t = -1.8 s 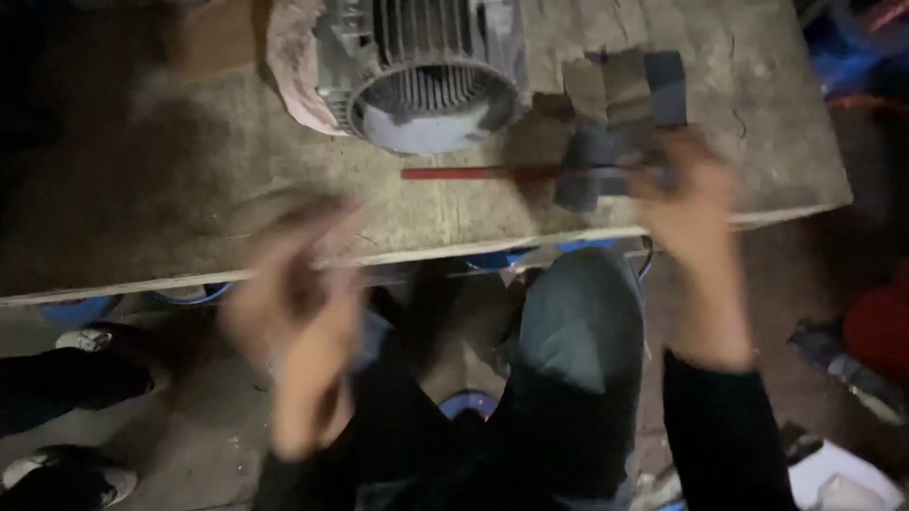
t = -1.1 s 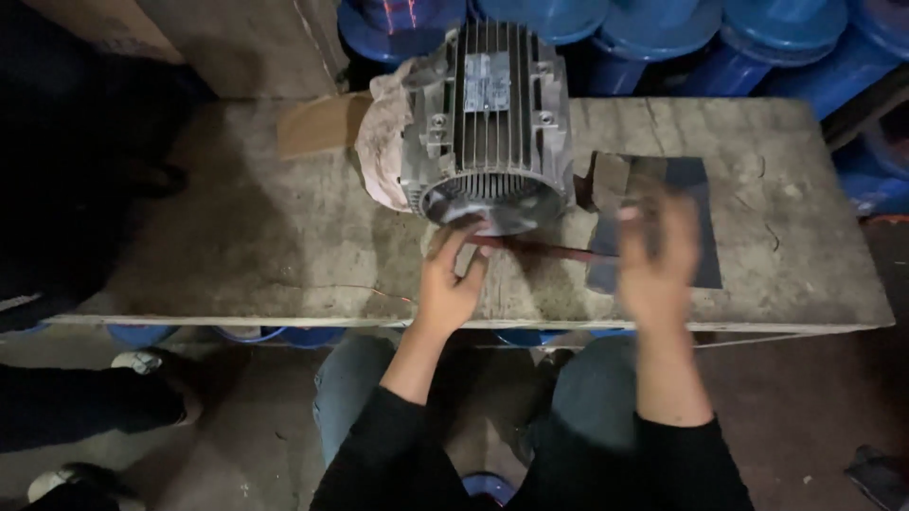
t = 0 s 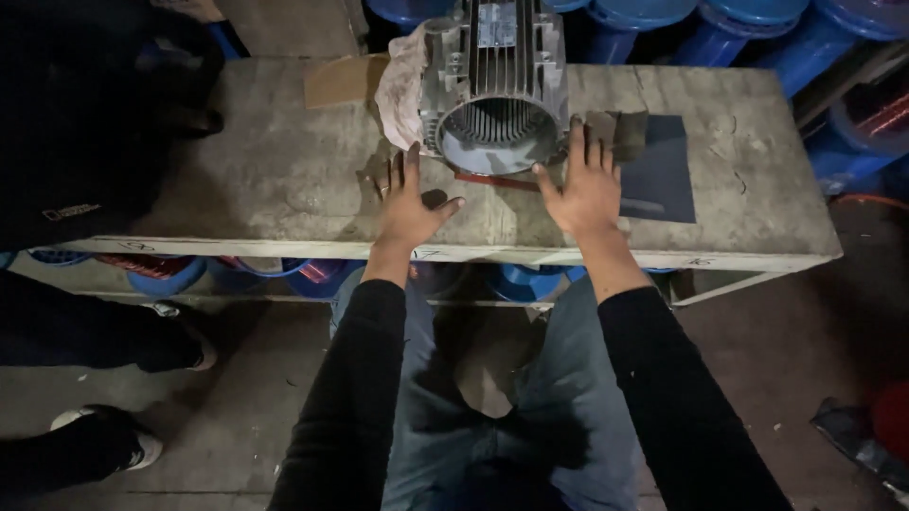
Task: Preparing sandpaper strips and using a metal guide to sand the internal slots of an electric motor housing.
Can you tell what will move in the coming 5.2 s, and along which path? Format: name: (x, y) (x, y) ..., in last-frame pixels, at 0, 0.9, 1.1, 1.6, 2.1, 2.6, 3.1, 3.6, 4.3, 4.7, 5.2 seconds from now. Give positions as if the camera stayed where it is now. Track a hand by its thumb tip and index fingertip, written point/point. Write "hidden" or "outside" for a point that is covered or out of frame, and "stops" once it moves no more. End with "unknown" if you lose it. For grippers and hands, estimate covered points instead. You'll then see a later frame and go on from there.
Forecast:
large dark grey sandpaper sheet with tan backing: (653, 170) (659, 169) (654, 168) (734, 122) (472, 210) (472, 225) (472, 215) (496, 242) (490, 216) (501, 243) (505, 248)
left hand: (462, 202)/(414, 142) (454, 238)/(460, 231) (453, 237)/(461, 235) (459, 232)/(464, 220) (495, 237)/(483, 216) (491, 221)/(468, 200) (448, 177)/(457, 185) (500, 215)/(500, 217) (517, 237)/(478, 177) (482, 212)/(466, 172) (471, 195)/(476, 192)
right hand: (536, 168)/(578, 124) (660, 187)/(717, 185) (648, 189)/(686, 190) (730, 163)/(772, 146) (511, 293)/(487, 264) (508, 208)/(521, 203) (499, 259)/(507, 227) (501, 205)/(512, 183) (506, 207)/(513, 195) (522, 209)/(527, 198) (532, 201)/(538, 198)

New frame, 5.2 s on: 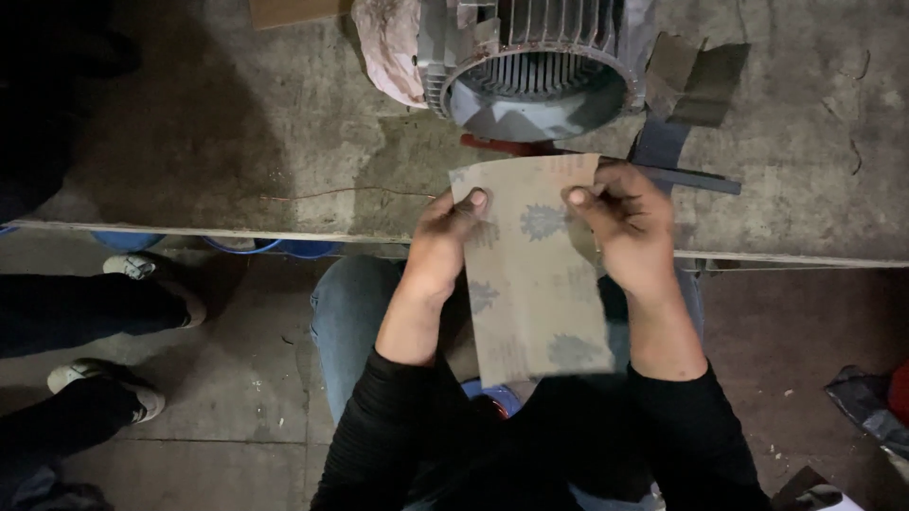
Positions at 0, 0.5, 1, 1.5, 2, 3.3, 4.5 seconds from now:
large dark grey sandpaper sheet with tan backing: (534, 267) (530, 274) (530, 274) (506, 232) (529, 245) (490, 229) (507, 206)
left hand: (491, 191)/(498, 179) (516, 216)/(511, 224) (516, 203)/(522, 198) (456, 194)/(501, 158) (513, 218)/(493, 173) (456, 181)/(464, 195) (510, 190)/(509, 201)
right hand: (574, 192)/(583, 188) (553, 208)/(551, 206) (543, 214)/(539, 208) (500, 254)/(506, 196) (554, 229)/(551, 208) (503, 255)/(522, 243) (536, 268)/(549, 246)

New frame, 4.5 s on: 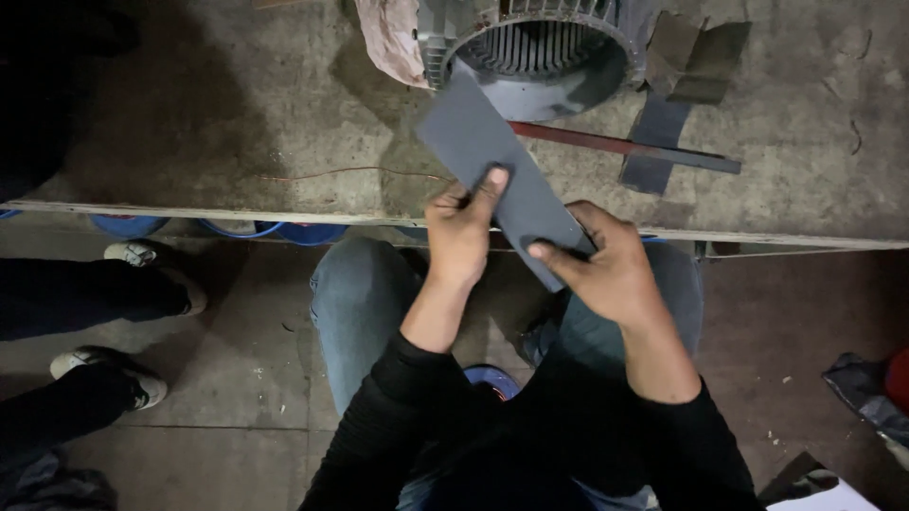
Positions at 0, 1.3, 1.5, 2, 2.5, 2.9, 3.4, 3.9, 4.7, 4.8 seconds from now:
large dark grey sandpaper sheet with tan backing: (506, 182) (511, 205) (506, 206) (493, 235) (496, 254) (504, 264) (535, 215) (502, 210) (512, 212) (509, 215)
long red and grey metal blade: (602, 143) (602, 143) (602, 143) (602, 143) (602, 143) (602, 143) (602, 143) (586, 151) (525, 267) (521, 275)
left hand: (509, 164)/(508, 176) (456, 158)/(476, 172) (448, 147)/(472, 176) (406, 152)/(428, 157) (382, 136)/(410, 193) (386, 143)/(422, 189) (565, 206)/(502, 158) (495, 175)/(470, 152) (478, 177)/(464, 151) (478, 178)/(454, 163)
right hand: (535, 244)/(548, 222) (526, 289)/(548, 229) (522, 290)/(537, 233) (515, 322)/(531, 259) (515, 342)/(533, 289) (530, 349)/(543, 299) (529, 304)/(555, 256) (656, 187)/(676, 171) (568, 359)/(573, 325) (557, 360)/(555, 326)

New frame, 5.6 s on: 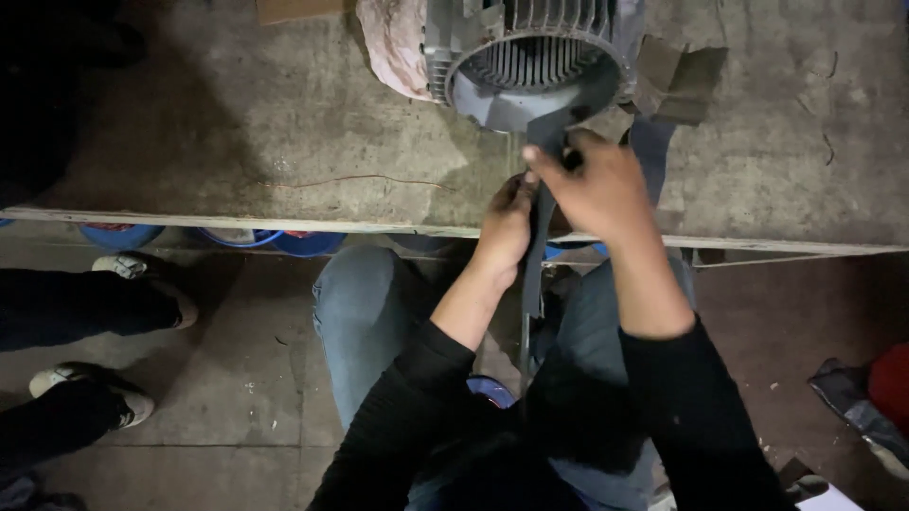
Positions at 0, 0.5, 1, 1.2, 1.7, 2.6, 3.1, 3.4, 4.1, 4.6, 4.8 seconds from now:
large dark grey sandpaper sheet with tan backing: (541, 213) (541, 184) (544, 183) (540, 182) (535, 176) (570, 202) (548, 203) (542, 211) (545, 204) (543, 190) (534, 181)
long red and grey metal blade: (528, 277) (529, 255) (526, 251) (520, 250) (517, 239) (539, 242) (526, 237) (517, 201) (528, 220) (527, 212) (516, 201)
left hand: (533, 174)/(542, 179) (527, 197)/(545, 202) (526, 196)/(535, 186) (524, 192)/(533, 185) (535, 218)/(517, 188) (527, 329)/(515, 343) (509, 317)/(514, 312) (496, 310)/(492, 271) (519, 302)/(527, 289) (515, 305)/(528, 283) (516, 297)/(527, 289)
right hand: (526, 150)/(555, 156) (536, 111)/(564, 125) (540, 94)/(563, 111) (539, 92)/(566, 107) (533, 93)/(567, 100) (576, 96)/(604, 113) (550, 115)/(562, 111) (551, 127)/(561, 121) (525, 116)/(533, 123) (528, 88)/(553, 108) (530, 88)/(535, 83)

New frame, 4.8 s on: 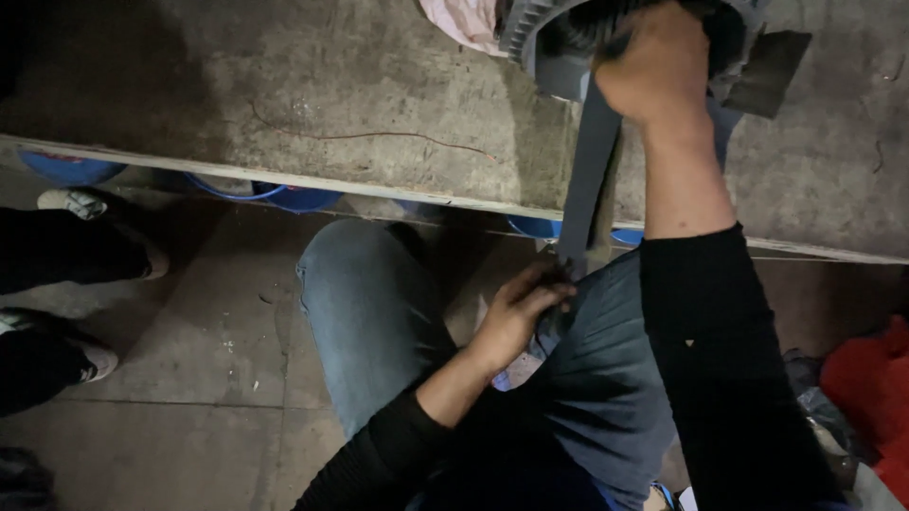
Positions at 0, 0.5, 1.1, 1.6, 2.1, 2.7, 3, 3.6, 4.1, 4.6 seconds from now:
large dark grey sandpaper sheet with tan backing: (592, 163) (591, 155) (601, 135) (607, 117) (605, 123) (605, 105) (608, 83) (623, 86) (621, 85) (628, 98)
long red and grey metal blade: (577, 185) (575, 194) (579, 189) (585, 168) (587, 179) (588, 168) (593, 145) (623, 142) (620, 137) (625, 174)
left hand: (561, 289)/(568, 279) (555, 277)/(565, 270) (584, 244)/(585, 254) (559, 245)/(561, 244) (606, 223)/(572, 161) (561, 49)/outside (536, 46)/outside (546, 70)/(509, 19) (542, 69)/(508, 2) (544, 69)/(508, 15)
right hand: (599, 53)/(606, 48) (605, 52)/(614, 6) (616, 44)/(638, 11) (579, 248)/(591, 230) (552, 281)/(561, 281) (581, 169)/(583, 187) (583, 136)/(586, 163) (606, 132)/(620, 169) (606, 120)/(616, 146) (608, 179)/(619, 210)

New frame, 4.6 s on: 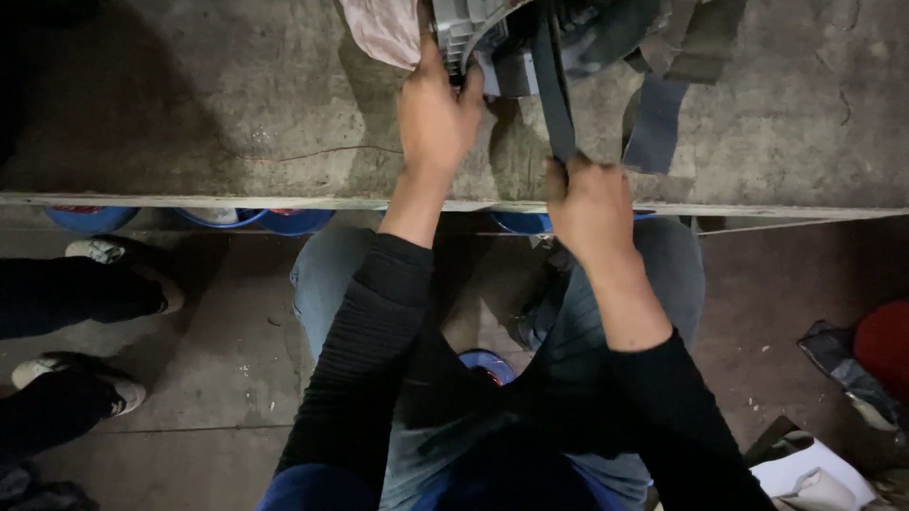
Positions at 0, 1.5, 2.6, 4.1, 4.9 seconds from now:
large dark grey sandpaper sheet with tan backing: (554, 82) (546, 72) (523, 79) (543, 84) (537, 93)
long red and grey metal blade: (564, 156) (558, 130) (515, 171) (547, 181) (545, 184)
grey finned electric motor housing: (548, 23) (546, 22) outside (537, 16) (538, 13)
left hand: (472, 67)/(428, 21) (472, 67)/(425, 23) (461, 47)/(443, 16) (456, 60)/(432, 36) (457, 64)/(408, 9)
right hand: (548, 163)/(564, 191) (543, 113)/(549, 132) (526, 170)/(538, 101) (537, 131)/(539, 137) (534, 156)/(535, 136)

